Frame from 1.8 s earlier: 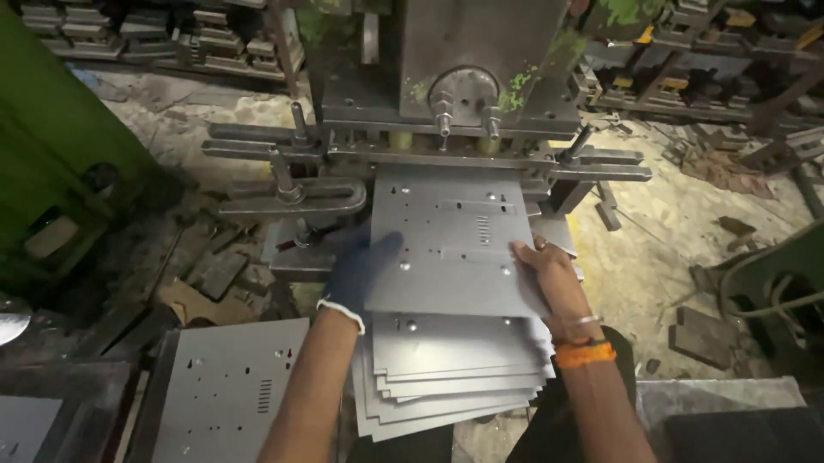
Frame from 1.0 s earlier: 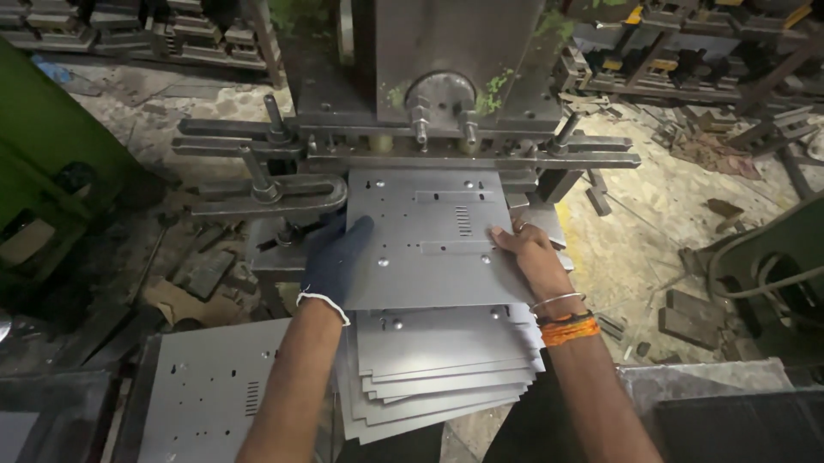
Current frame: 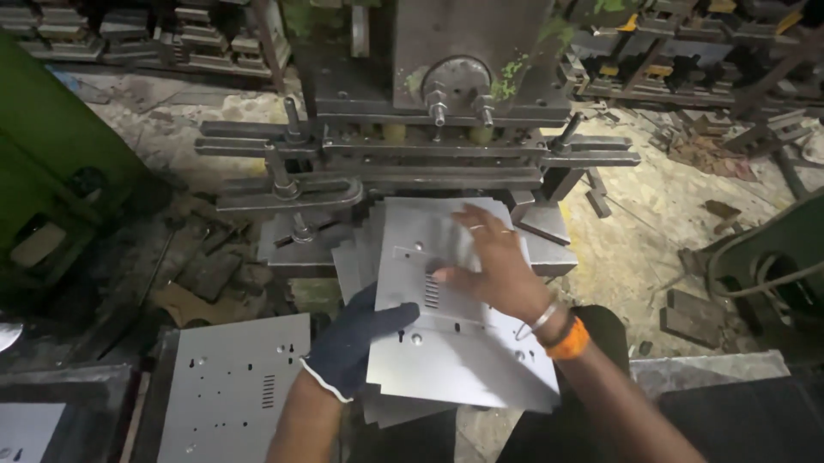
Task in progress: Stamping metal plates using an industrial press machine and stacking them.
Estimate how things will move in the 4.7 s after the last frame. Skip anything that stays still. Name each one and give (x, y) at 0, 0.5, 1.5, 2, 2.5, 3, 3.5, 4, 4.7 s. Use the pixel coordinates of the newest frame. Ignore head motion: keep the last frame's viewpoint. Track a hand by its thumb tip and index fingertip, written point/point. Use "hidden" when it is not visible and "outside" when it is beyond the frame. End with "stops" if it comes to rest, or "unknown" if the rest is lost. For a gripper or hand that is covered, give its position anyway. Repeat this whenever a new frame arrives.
perforated metal plate: (457, 302) (447, 233) (437, 255) (447, 335) stops
perforated metal plate: (237, 388) (237, 388) (237, 388) (237, 388) (231, 401) (209, 397) (359, 319) (441, 237) (438, 241)
left hand: (407, 309)/(423, 284) (393, 224)/(402, 218) (358, 243)/(355, 243) (196, 364)/(160, 368) (197, 398)/(166, 401) (180, 410)/(183, 395) (292, 345)/(303, 317) (381, 241)/(384, 237) (367, 238)/(372, 237)
right hand: (438, 280)/(454, 215) (507, 230)/(503, 227) (493, 255)/(493, 237) (259, 419)/(276, 369) (261, 409)/(267, 389) (234, 409)/(238, 385) (435, 310)/(445, 287) (501, 231)/(503, 222) (492, 231)/(489, 232)

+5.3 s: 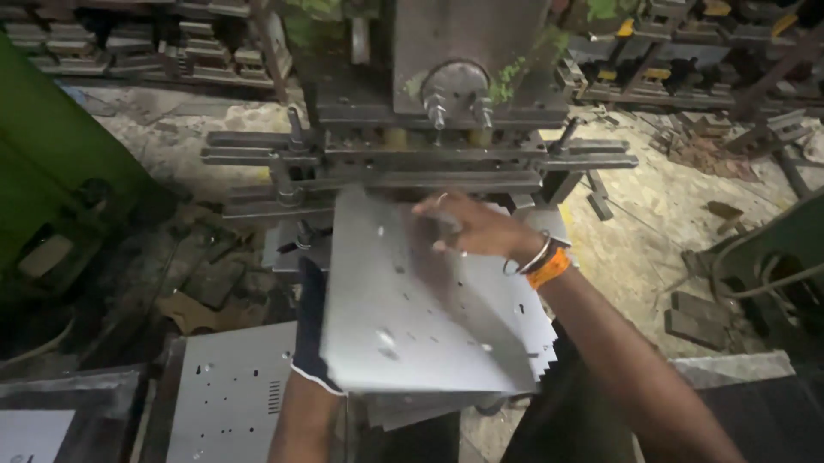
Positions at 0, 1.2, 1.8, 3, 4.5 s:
perforated metal plate: (425, 296) (442, 239) (438, 242) (450, 285) hidden
stack of perforated metal plates: (451, 373) (451, 373) (451, 373) (453, 296) (504, 326)
left hand: (345, 262)/(379, 252) (381, 234)/(389, 232) (375, 234)/(384, 231) (404, 289)/(350, 246) (462, 297)/(448, 237)
right hand: (438, 245)/(424, 205) (500, 228)/(496, 222) (493, 230)/(499, 242) (507, 277)/(502, 287) (566, 323)/(548, 320)

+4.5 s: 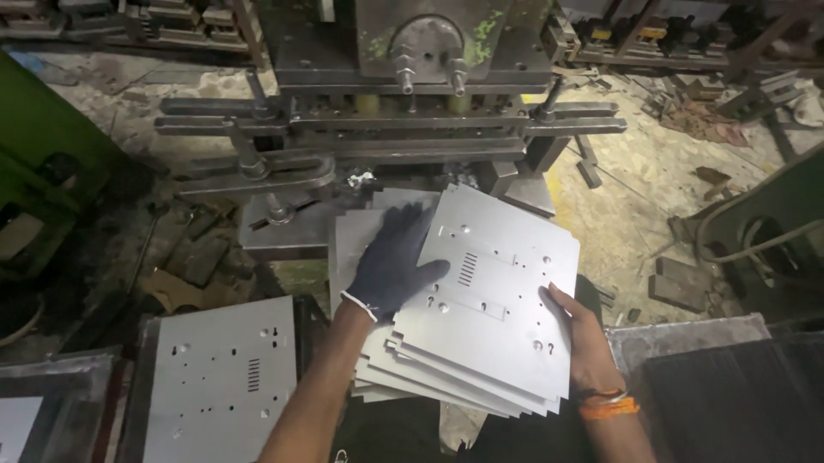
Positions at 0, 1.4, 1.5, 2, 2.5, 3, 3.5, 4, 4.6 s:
stack of perforated metal plates: (483, 296) (510, 307) (509, 306) (507, 307) (494, 297) (473, 208) (461, 235) (446, 248) (454, 262)
left hand: (444, 266)/(428, 203) (426, 251)/(409, 222) (430, 248)/(403, 219) (437, 237)/(438, 237) (466, 237)/(428, 228) (386, 201)/(336, 163) (368, 227)/(348, 189) (312, 259)/(316, 234) (356, 211)/(378, 218)
right hand: (551, 288)/(534, 286) (566, 323)/(567, 303) (566, 325)/(565, 308) (569, 321)/(566, 302) (564, 290)/(559, 292) (539, 244)/(562, 214) (514, 249)/(543, 220) (512, 259)/(556, 210) (537, 269)/(541, 258)

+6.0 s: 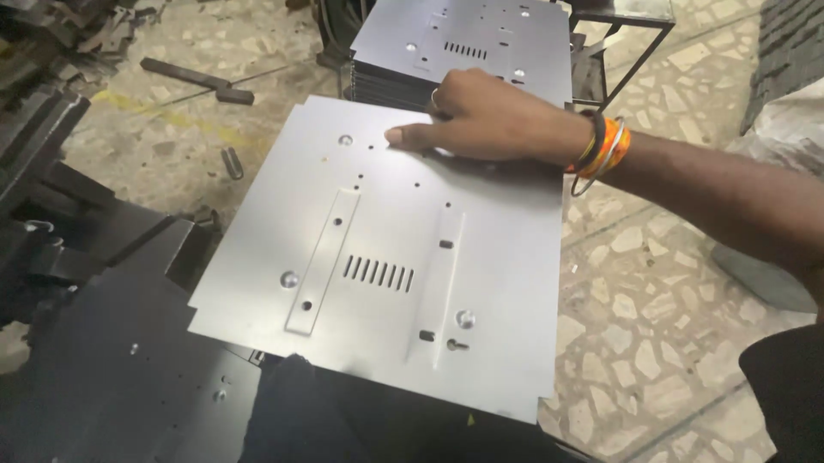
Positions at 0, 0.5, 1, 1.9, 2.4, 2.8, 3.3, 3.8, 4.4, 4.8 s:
stack of perforated metal plates: (393, 251) (413, 230) (442, 197) (457, 100) (445, 98) (437, 103) (439, 101) (439, 92) (447, 99) (445, 114)
right hand: (395, 142)/(466, 156) (406, 110)/(482, 123) (434, 82)/(510, 99) (461, 61)/(461, 21) (435, 55)/(448, 22) (432, 52)/(450, 21) (434, 30)/(453, 15) (444, 21)/(466, 15) (443, 32)/(457, 24) (429, 44)/(449, 23)

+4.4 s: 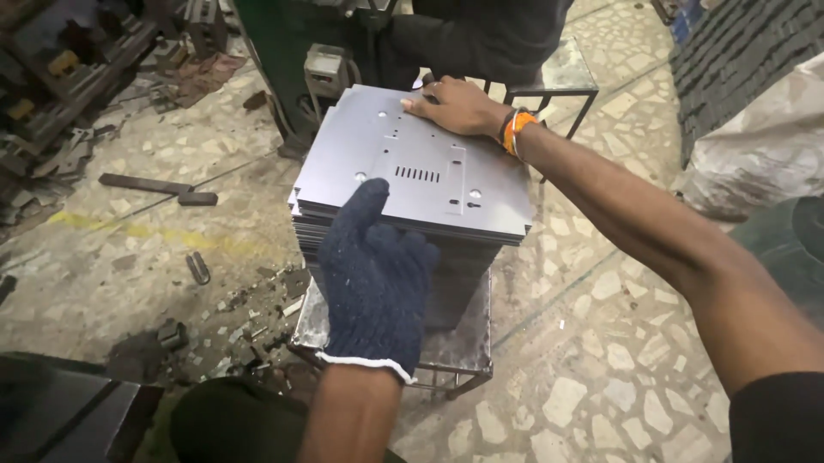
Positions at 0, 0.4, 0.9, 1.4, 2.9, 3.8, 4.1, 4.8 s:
stack of perforated metal plates: (415, 163) (414, 177) (406, 163) (410, 146) (351, 102) hidden hidden hidden
left hand: (376, 186)/(379, 185) (388, 229)/(390, 218) (376, 170)/(384, 150) (398, 186)/(393, 192) outside outside outside outside
right hand: (407, 107)/(419, 98) (396, 117)/(412, 98) (398, 107)/(415, 113) (397, 93)/(408, 95) (192, 456)/(205, 426) outside/(168, 392) outside/(167, 392) outside

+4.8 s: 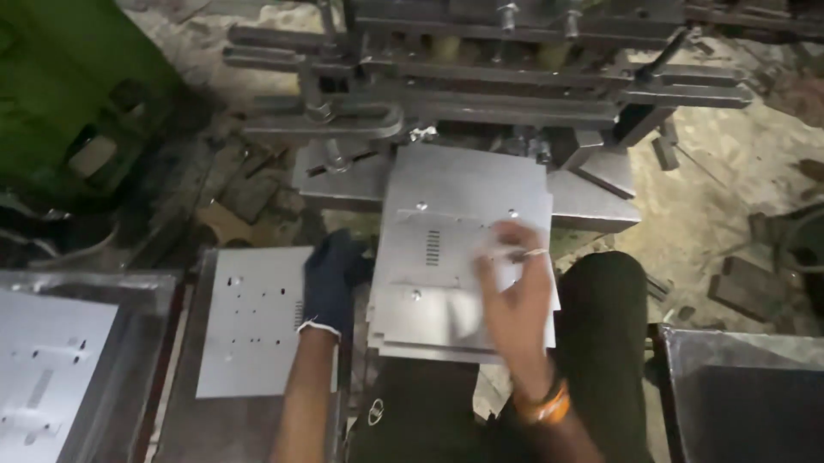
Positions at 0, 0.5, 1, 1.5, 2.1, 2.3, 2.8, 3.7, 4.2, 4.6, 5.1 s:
perforated metal plate: (266, 322) (266, 322) (268, 325) (265, 315) (315, 298) (473, 257) (499, 165) (493, 162) (482, 211) (527, 197) (500, 164)
left hand: (342, 242)/(347, 235) (221, 347)/(204, 355) (226, 344)/(208, 357) (242, 328)/(219, 359) (289, 335)/(299, 324) (398, 261)/(406, 243) (425, 153)/(429, 153) (417, 151)/(424, 155) (419, 159)/(453, 151) (466, 215)/(480, 192) (438, 161)/(445, 148)
right hand: (477, 258)/(495, 231) (319, 356)/(331, 347) (316, 358)/(324, 346) (287, 375)/(292, 347) (406, 357)/(413, 303) (544, 254)/(536, 260) (565, 149)/(569, 169) (556, 150)/(551, 155) (520, 174)/(520, 140) (515, 192)/(544, 120) (566, 153)/(563, 161)

